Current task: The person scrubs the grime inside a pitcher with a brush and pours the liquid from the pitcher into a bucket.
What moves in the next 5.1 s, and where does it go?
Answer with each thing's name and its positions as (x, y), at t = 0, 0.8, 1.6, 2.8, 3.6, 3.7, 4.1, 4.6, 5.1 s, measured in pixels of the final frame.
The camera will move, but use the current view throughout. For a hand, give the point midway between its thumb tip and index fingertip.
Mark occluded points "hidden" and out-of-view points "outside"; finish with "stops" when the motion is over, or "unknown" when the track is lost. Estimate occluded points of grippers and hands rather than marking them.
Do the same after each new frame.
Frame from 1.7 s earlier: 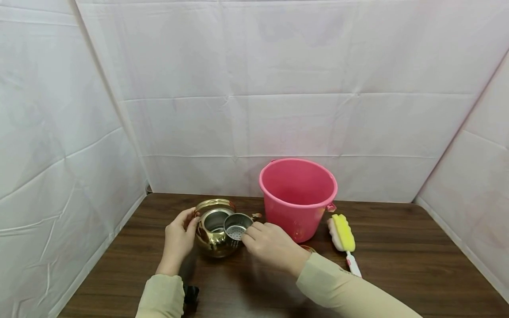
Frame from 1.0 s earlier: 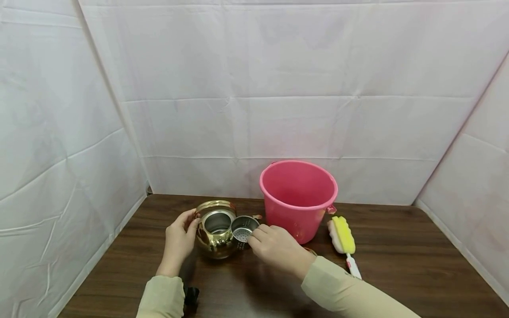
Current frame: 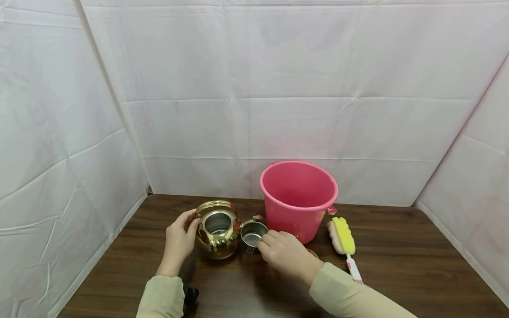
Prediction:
round metal tea strainer: (254, 236) (261, 242) (265, 246) (265, 252) stops
right hand: (264, 243) (270, 248) (274, 251) (275, 258) (270, 259) (271, 258) (274, 255) (282, 252) (293, 248)

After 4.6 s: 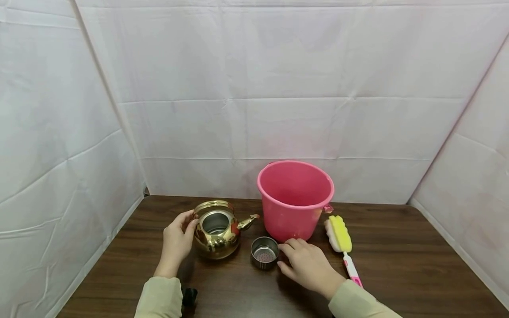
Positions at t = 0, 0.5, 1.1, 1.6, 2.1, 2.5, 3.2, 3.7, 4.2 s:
right hand: (280, 251) (291, 247) (303, 246) (314, 248) (321, 249) (325, 250) (337, 259) (349, 273) (354, 275)

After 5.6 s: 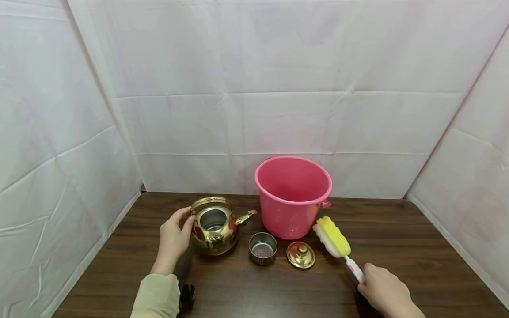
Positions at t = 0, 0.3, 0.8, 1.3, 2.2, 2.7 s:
yellow sponge brush with pink handle: (348, 260) (347, 260) (344, 263) (340, 266) (326, 268) hidden
right hand: (363, 281) (363, 283) (362, 286) (357, 286) (343, 288) unknown

